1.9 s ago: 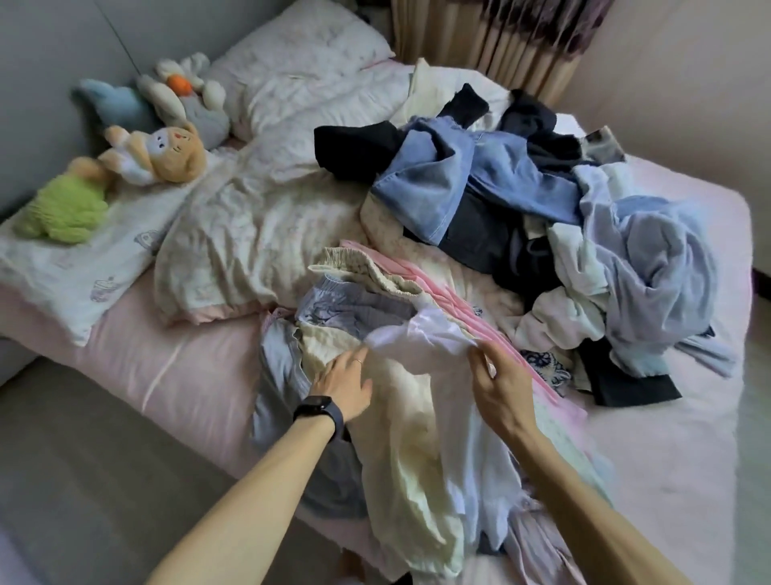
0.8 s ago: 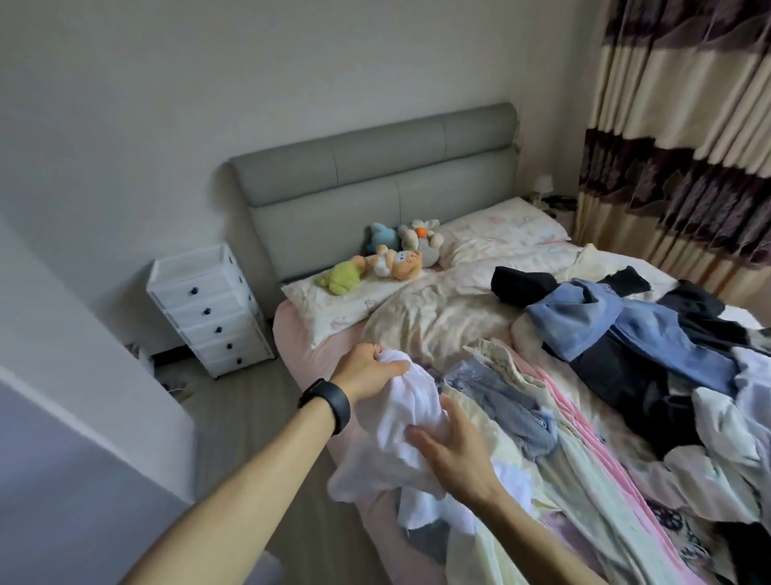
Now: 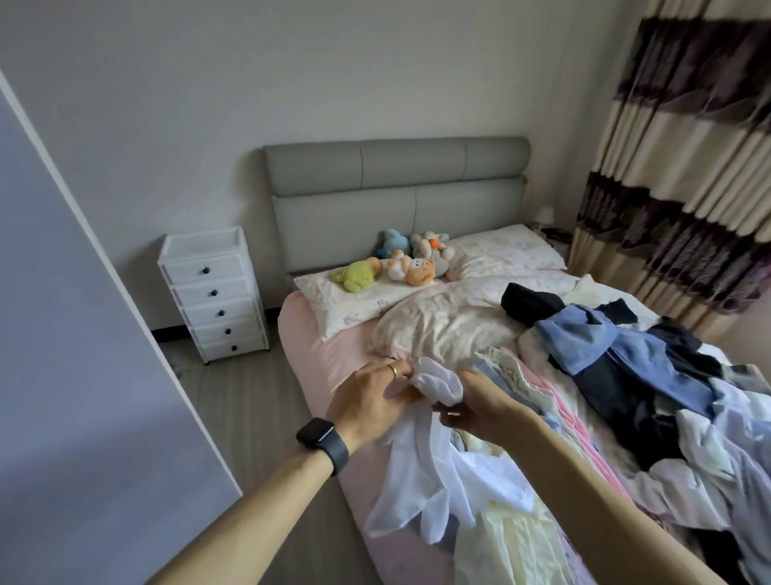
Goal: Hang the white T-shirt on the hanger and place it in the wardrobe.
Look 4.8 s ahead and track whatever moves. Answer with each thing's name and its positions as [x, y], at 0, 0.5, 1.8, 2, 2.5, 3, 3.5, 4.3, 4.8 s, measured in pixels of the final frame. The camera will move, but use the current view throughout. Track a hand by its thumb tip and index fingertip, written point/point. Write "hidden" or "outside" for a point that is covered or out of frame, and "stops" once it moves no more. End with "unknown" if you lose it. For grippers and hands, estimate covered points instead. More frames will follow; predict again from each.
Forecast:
white T-shirt with black print: [434, 464] [401, 450] [286, 471] [228, 530] outside outside outside hidden hidden
left hand: [420, 384]/[418, 371] [401, 326]/[385, 333] [195, 386]/[208, 395] [77, 513]/[49, 538] outside unknown
right hand: [429, 379]/[422, 384] [393, 398]/[407, 410] [295, 410]/[310, 418] [228, 403]/[270, 415] outside outside unknown

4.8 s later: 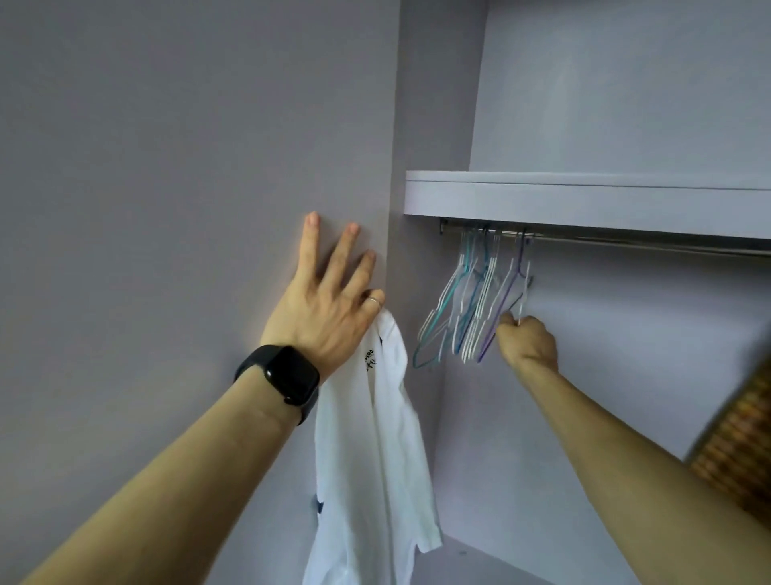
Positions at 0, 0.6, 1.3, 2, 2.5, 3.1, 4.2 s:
white T-shirt with black print: [371, 458] [418, 508] outside outside outside outside outside
white wire hanger: [525, 296] [685, 336] outside outside outside outside outside
left hand: [368, 306]/[369, 281] [425, 338]/[411, 353] outside outside outside outside outside
right hand: [512, 317]/[512, 334] [741, 418]/[748, 486] unknown

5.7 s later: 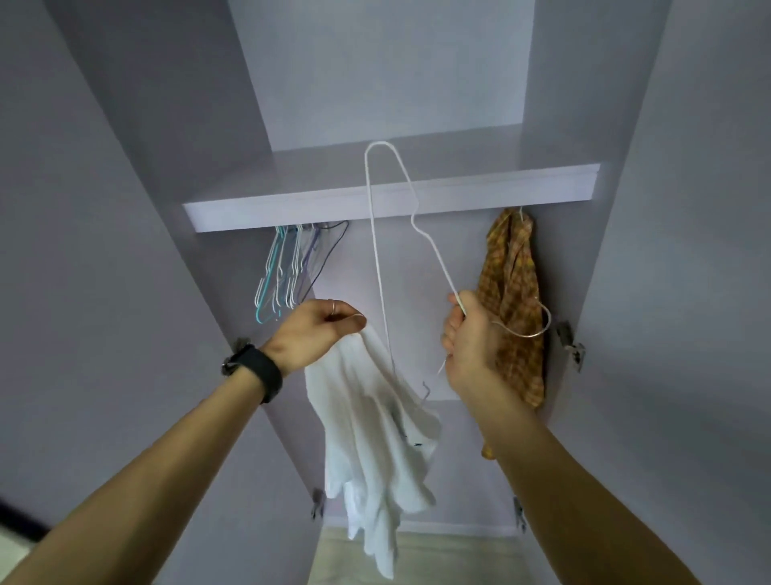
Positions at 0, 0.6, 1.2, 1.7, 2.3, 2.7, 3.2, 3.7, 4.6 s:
white T-shirt with black print: [373, 440] [387, 431] [417, 414] [402, 450] [400, 465] [388, 445] [362, 450] [366, 452] [382, 463]
white wire hanger: [428, 302] [442, 342] [435, 327] [411, 347] [398, 361] [376, 337] [344, 344] [338, 350] [363, 368]
left hand: [364, 320]/[366, 326] [293, 294]/[295, 304] [323, 298]/[325, 303] [336, 331]/[340, 337] [348, 358]/[349, 357] [331, 342]/[328, 354] [351, 326]/[348, 339] [342, 327]/[341, 339] [366, 343]/[372, 354]
right hand: [449, 302]/[447, 306] [455, 336]/[477, 357] [428, 312]/[455, 319] [408, 333]/[435, 329] [401, 345]/[426, 347] [423, 335]/[422, 356] [425, 358]/[428, 345] [472, 370]/[472, 349] [439, 377]/[440, 375]

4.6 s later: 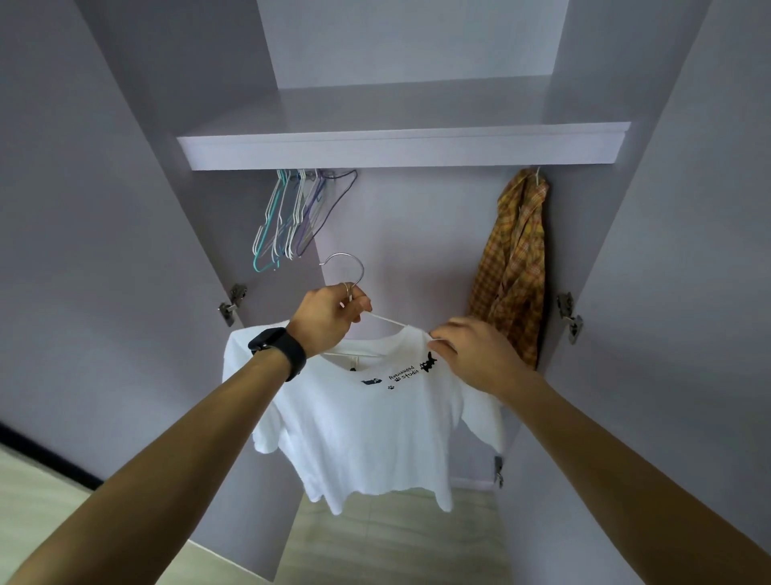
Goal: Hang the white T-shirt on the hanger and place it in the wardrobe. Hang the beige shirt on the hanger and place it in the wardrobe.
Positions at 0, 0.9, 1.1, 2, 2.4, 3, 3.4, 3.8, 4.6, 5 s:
white T-shirt with black print: [367, 416] [457, 392] [467, 337] [478, 273] [473, 276] [470, 293] stops
white wire hanger: [355, 323] [424, 261] [452, 226] [492, 184] [492, 188] [478, 186] stops
left hand: [361, 299]/[366, 310] [381, 228]/[388, 179] [399, 186]/[402, 134] [411, 184]/[409, 143] [410, 183]/[408, 143] [438, 293]/[447, 256] [483, 524]/[522, 511] outside outside outside
right hand: [431, 338]/[433, 337] [453, 296]/[462, 307] [477, 258]/[485, 268] [506, 206]/[508, 208] [497, 231]/[518, 212] [501, 338]/[511, 321] outside outside unknown

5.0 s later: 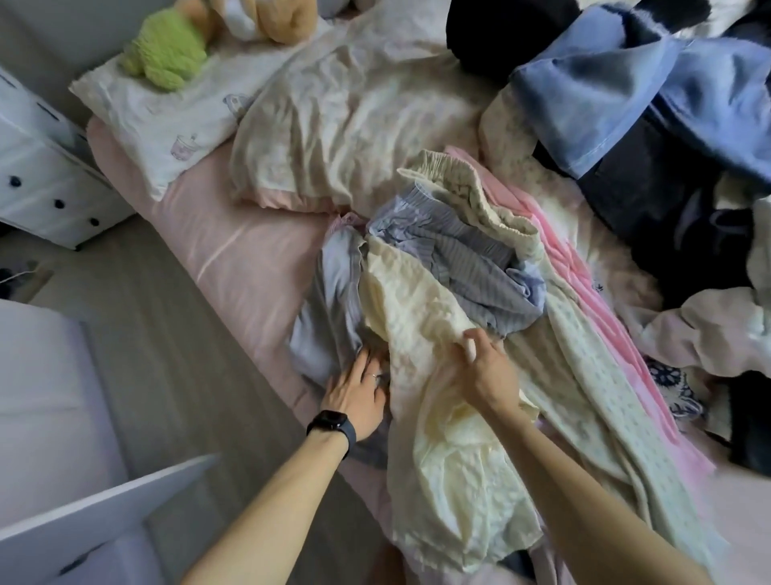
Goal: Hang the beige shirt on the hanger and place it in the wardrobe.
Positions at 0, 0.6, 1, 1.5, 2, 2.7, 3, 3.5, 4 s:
beige shirt: [446, 422] [551, 477] hidden outside hidden hidden hidden hidden hidden
left hand: [380, 382]/[374, 352] [358, 348]/[342, 273] unknown
right hand: [457, 345]/[463, 341] [670, 249]/[665, 274] unknown

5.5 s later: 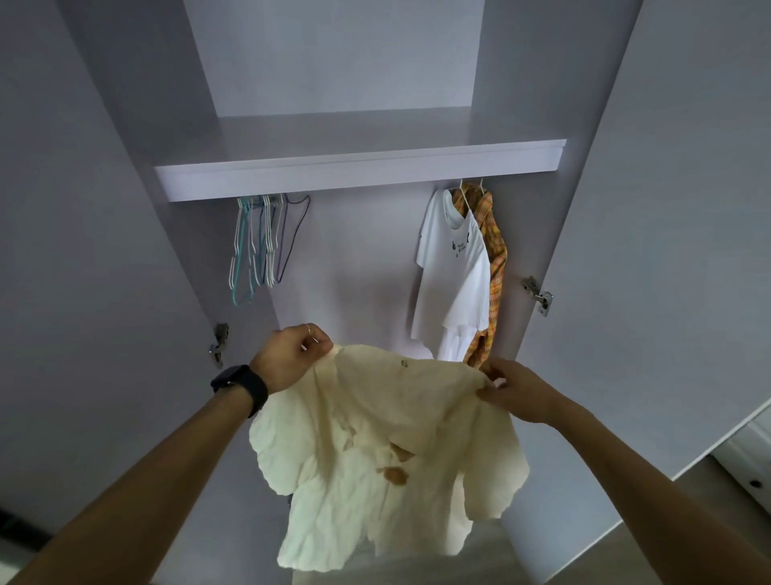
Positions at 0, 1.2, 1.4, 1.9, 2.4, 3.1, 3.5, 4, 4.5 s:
beige shirt: [392, 452] [403, 437] [378, 441] [308, 389] [229, 357] [219, 383] [244, 397] [369, 475] [432, 509]
purple wire hanger: [293, 232] [293, 232] [293, 232] [293, 232] [293, 232] [302, 219] [359, 258] [397, 357] [449, 428]
left hand: [328, 343]/[328, 349] [385, 363]/[390, 344] [365, 361]/[365, 363] [279, 323]/[268, 328] [170, 303]/[156, 294] [176, 312]/[180, 279] [223, 301]/[209, 305] [373, 375]/[371, 368] [420, 455]/[418, 444]
right hand: [481, 392]/[484, 388] [394, 351]/[387, 349] [372, 356]/[365, 353] [340, 308]/[335, 301] [285, 266]/[291, 264] [309, 232]/[310, 241] [387, 280]/[392, 307] [470, 382]/[496, 409] [479, 395]/[467, 413]

